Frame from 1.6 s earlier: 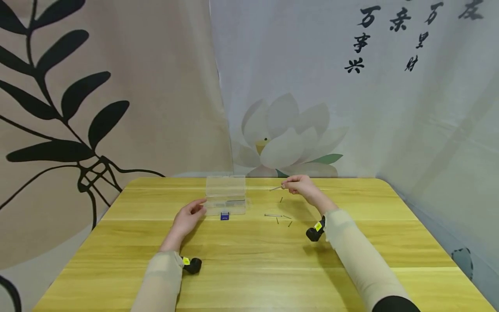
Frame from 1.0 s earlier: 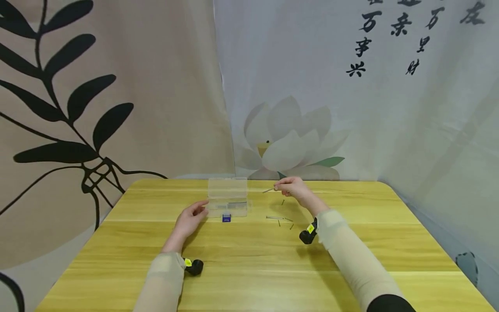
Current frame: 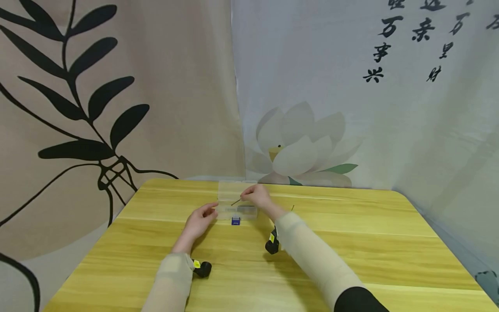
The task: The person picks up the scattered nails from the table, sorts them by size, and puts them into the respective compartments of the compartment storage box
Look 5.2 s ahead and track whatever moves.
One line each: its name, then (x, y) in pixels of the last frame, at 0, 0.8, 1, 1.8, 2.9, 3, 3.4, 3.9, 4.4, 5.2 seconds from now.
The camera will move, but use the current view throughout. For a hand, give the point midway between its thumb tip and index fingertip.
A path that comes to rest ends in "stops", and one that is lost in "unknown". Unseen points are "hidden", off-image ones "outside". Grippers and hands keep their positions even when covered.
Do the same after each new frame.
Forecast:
long metal nail: (282, 222) (282, 222) (282, 222) (282, 222) (286, 216) (286, 214) (290, 201) (285, 199) (251, 203) hidden
right hand: (237, 197) (243, 199) (258, 203) (283, 218) (286, 219) (288, 216) (290, 200) (285, 198) (251, 201) (256, 200)

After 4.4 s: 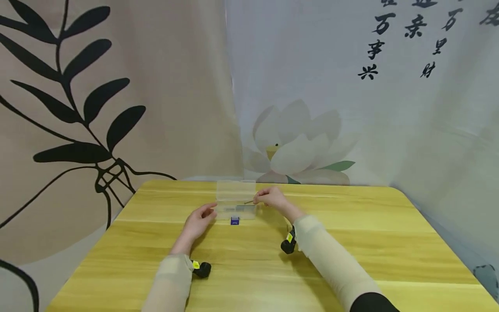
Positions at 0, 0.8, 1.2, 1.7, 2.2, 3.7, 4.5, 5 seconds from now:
right hand: (249, 200) (254, 199) (289, 214) (295, 228) stops

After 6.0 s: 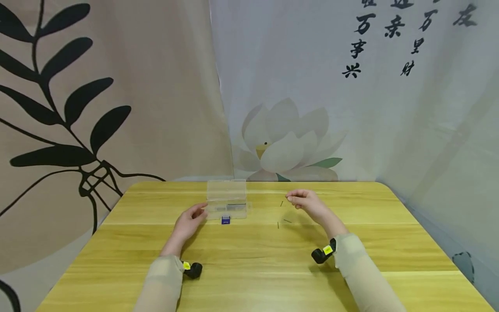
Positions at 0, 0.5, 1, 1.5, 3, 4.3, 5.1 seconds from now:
short dark nail: (287, 198) (267, 199) (242, 203) (237, 207) hidden hidden hidden
right hand: (282, 198) (262, 198) (237, 202) (232, 207) (281, 217) (273, 224) (276, 224)

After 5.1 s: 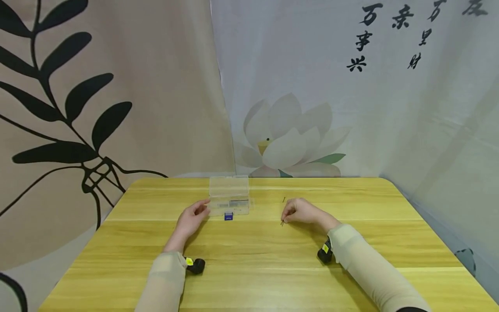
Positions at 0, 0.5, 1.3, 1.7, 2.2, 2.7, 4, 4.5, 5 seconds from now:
short dark nail: (281, 222) (282, 221) (282, 218) (282, 213) (280, 193) (280, 182) (247, 201) hidden hidden
right hand: (278, 220) (278, 219) (278, 218) (277, 214) (278, 192) (277, 181) (243, 199) (259, 197) (283, 193)

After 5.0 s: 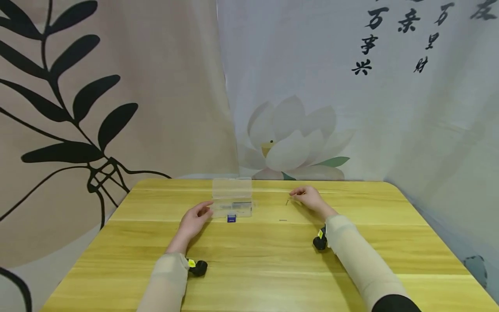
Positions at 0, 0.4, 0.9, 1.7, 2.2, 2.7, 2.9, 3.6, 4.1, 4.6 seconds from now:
short dark nail: (287, 202) (287, 202) (287, 202) (286, 200) (292, 193) (296, 191) (294, 190) (285, 183) (257, 199) (248, 207)
right hand: (286, 195) (283, 197) (283, 199) (284, 199) (288, 193) (292, 191) (290, 189) (280, 183) (254, 198) (245, 206)

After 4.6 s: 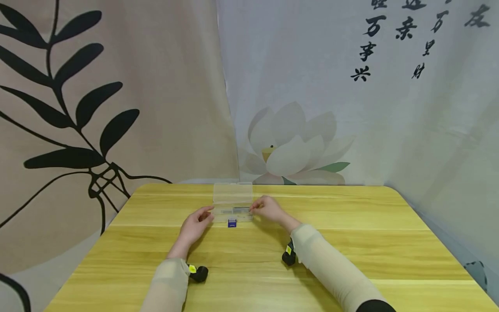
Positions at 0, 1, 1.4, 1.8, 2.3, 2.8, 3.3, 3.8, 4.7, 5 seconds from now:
short thin nail: (284, 224) (284, 224) (282, 225) (282, 225) (282, 223) (282, 222) (285, 218) (287, 219) (280, 215) (277, 214)
right hand: (246, 211) (274, 220) (275, 225) (275, 225) (276, 223) (281, 219) (281, 218) (282, 219) (280, 214) (274, 214)

